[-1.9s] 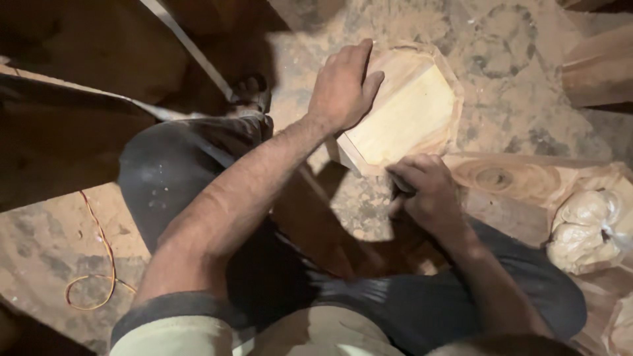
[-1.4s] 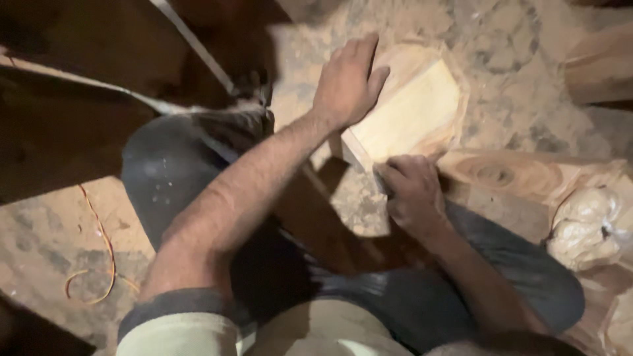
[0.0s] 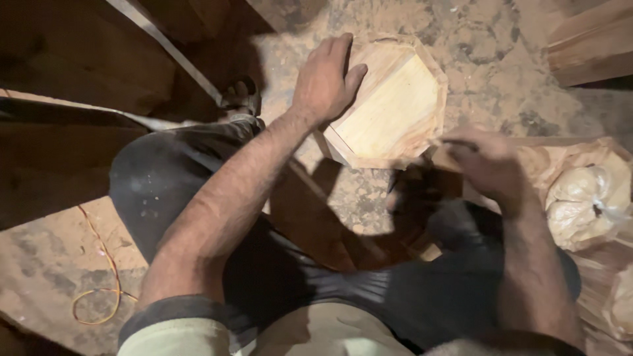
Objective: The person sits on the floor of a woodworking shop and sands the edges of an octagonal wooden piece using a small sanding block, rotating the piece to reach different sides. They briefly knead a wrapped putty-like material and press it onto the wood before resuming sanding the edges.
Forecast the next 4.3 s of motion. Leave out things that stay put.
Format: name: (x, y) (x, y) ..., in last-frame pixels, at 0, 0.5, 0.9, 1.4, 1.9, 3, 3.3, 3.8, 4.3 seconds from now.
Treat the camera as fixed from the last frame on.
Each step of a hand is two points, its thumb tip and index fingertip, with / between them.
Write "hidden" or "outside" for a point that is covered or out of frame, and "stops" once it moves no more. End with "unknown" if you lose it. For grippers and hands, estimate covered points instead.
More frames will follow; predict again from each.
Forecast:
octagonal wooden column: (384, 102) (368, 93) (384, 98) (391, 101) (389, 109) stops
small blue-grey metal scraper: (455, 144) (442, 138) (493, 98) (467, 87) (455, 158) (428, 180) (421, 174) (416, 182) (408, 177)
left hand: (361, 71)/(345, 34) (338, 58)/(323, 37) (340, 106)/(315, 83) (348, 84)/(318, 50) (343, 99)/(328, 81) (345, 95)/(328, 75) stops
right hand: (450, 146)/(445, 143) (442, 138)/(432, 138) (482, 101)/(482, 89) (465, 90)/(462, 80) (450, 162)/(447, 152) (417, 181)/(421, 168) (419, 176)/(418, 164) (428, 186)/(410, 171) (414, 188)/(402, 169)

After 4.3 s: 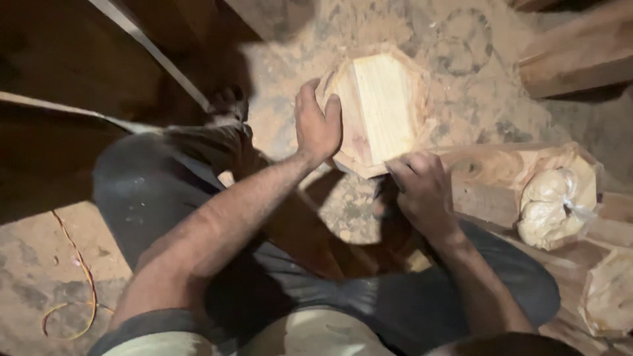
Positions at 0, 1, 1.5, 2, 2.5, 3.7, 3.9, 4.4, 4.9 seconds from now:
small blue-grey metal scraper: (394, 176) (390, 178) (433, 158) (384, 175) (424, 161) (415, 168) (410, 171) (400, 178) (392, 184)
right hand: (401, 186)/(388, 168) (394, 188)/(379, 168) (426, 161)/(420, 151) (380, 173)/(377, 165) (418, 161)/(420, 153) (409, 171)/(407, 161) (402, 169)/(397, 159) (407, 185)/(391, 168) (405, 191)/(386, 170)

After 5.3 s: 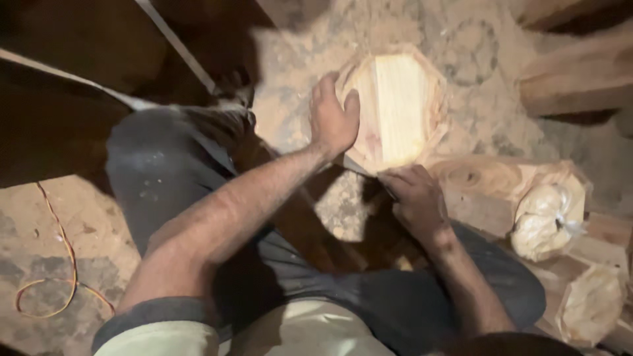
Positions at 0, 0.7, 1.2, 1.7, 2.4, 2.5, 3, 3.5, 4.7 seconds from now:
octagonal wooden column: (392, 109) (386, 109) (375, 114) (382, 113) (381, 113) (378, 114) (373, 119) (368, 123) (364, 123)
small blue-grey metal scraper: (390, 188) (421, 176) (444, 168) (411, 168) (420, 173) (425, 173) (392, 180) (383, 192) hidden
left hand: (352, 95)/(333, 73) (347, 95)/(331, 74) (335, 95)/(319, 76) (339, 85)/(323, 75) (346, 75)/(336, 65) (343, 80)/(332, 65) (343, 74)/(327, 44) (342, 75)/(324, 61) (336, 77)/(319, 63)
right hand: (400, 195)/(381, 176) (405, 171)/(404, 173) (437, 165)/(436, 152) (412, 170)/(413, 157) (415, 176)/(418, 158) (422, 175)/(423, 159) (405, 196)/(393, 178) (390, 202)/(382, 182) (376, 195)/(370, 183)

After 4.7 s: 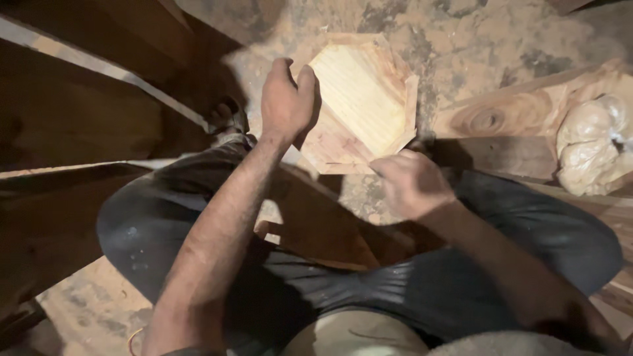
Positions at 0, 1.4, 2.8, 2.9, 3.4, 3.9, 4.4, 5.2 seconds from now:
octagonal wooden column: (354, 104) (353, 104) (351, 97) (351, 97) (350, 97) (369, 123) stops
small blue-grey metal scraper: hidden (418, 156) (418, 108) (418, 107) (421, 94) (424, 82) outside (488, 236)
plastic bag of cream putty: (595, 145) (595, 145) (595, 145) (595, 145) (595, 145) (595, 145) (595, 145) (549, 129)
left hand: (306, 70)/(288, 62) (305, 67)/(292, 58) (318, 119)/(281, 109) (318, 118)/(281, 108) (313, 116)/(277, 105) (323, 112)/(269, 79) (343, 121)/(339, 94) (505, 167)/(545, 159)
right hand: (387, 176)/(376, 166) (420, 149)/(415, 153) (426, 117)/(418, 100) (424, 121)/(419, 104) (429, 128)/(428, 109) (420, 88)/(421, 71) outside (479, 232)/(492, 225)

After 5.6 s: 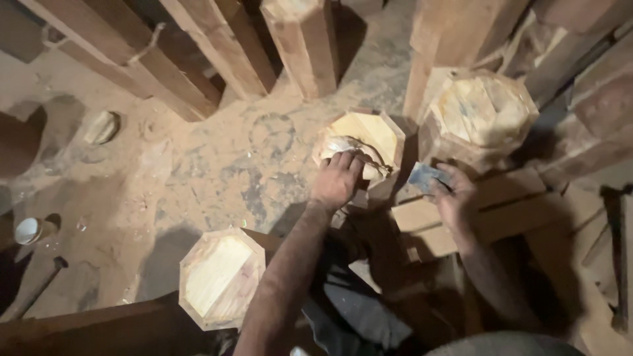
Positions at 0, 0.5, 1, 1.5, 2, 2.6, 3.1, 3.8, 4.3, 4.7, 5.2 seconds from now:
small blue-grey metal scraper: (428, 178) (375, 149) (362, 151) stops
plastic bag of cream putty: (352, 158) (310, 147) (235, 231) (211, 247) (216, 249) (224, 251) (222, 253) (222, 243) (222, 242) (223, 256) (223, 259)
left hand: (358, 176)/(360, 160) (291, 142)/(296, 138) (200, 235)/(211, 211) (192, 249)/(191, 232) (224, 256)/(203, 234) (229, 251)/(217, 238) (214, 249)/(207, 237) (207, 244)/(202, 235) (192, 250)/(192, 234) (198, 256)/(193, 240) (201, 257)/(201, 245)
right hand: (431, 182)/(437, 166) (377, 150)/(381, 135) (278, 186)/(267, 172) (226, 274)/(202, 223) (233, 265)/(210, 212) (231, 268)/(209, 230) (230, 271)/(211, 229) (222, 259)/(211, 217) (225, 250)/(217, 213) (226, 244)/(220, 234) (227, 243)/(219, 235)

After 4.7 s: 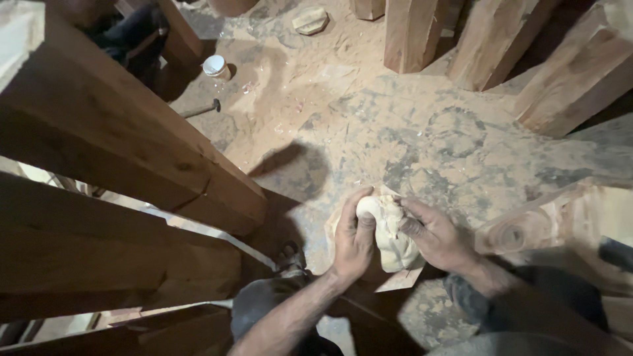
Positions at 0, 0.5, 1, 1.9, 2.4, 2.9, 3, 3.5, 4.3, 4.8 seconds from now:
small blue-grey metal scraper: (617, 254) (617, 254) (617, 254) (617, 254) (609, 250) (610, 253) (614, 256) outside (448, 202) (439, 203)
plastic bag of cream putty: (390, 230) (388, 233) (388, 239) (390, 234) (376, 242) (377, 233) (376, 233) (379, 231) (383, 231) (381, 237)
left hand: (371, 213)/(370, 193) (372, 215)/(375, 203) (378, 223)/(378, 214) (380, 206)/(383, 197) (367, 215)/(372, 209) (371, 219)/(373, 212) (371, 219)/(373, 212) (377, 216)/(377, 209) (385, 219)/(388, 210) (383, 226)/(386, 217)
right hand: (398, 221)/(387, 203) (395, 219)/(389, 205) (387, 230)/(385, 220) (396, 221)/(393, 209) (605, 258)/(624, 231) (623, 258)/(630, 242) (615, 262)/(624, 237) outside (468, 200)/(463, 193) (448, 205)/(443, 193)

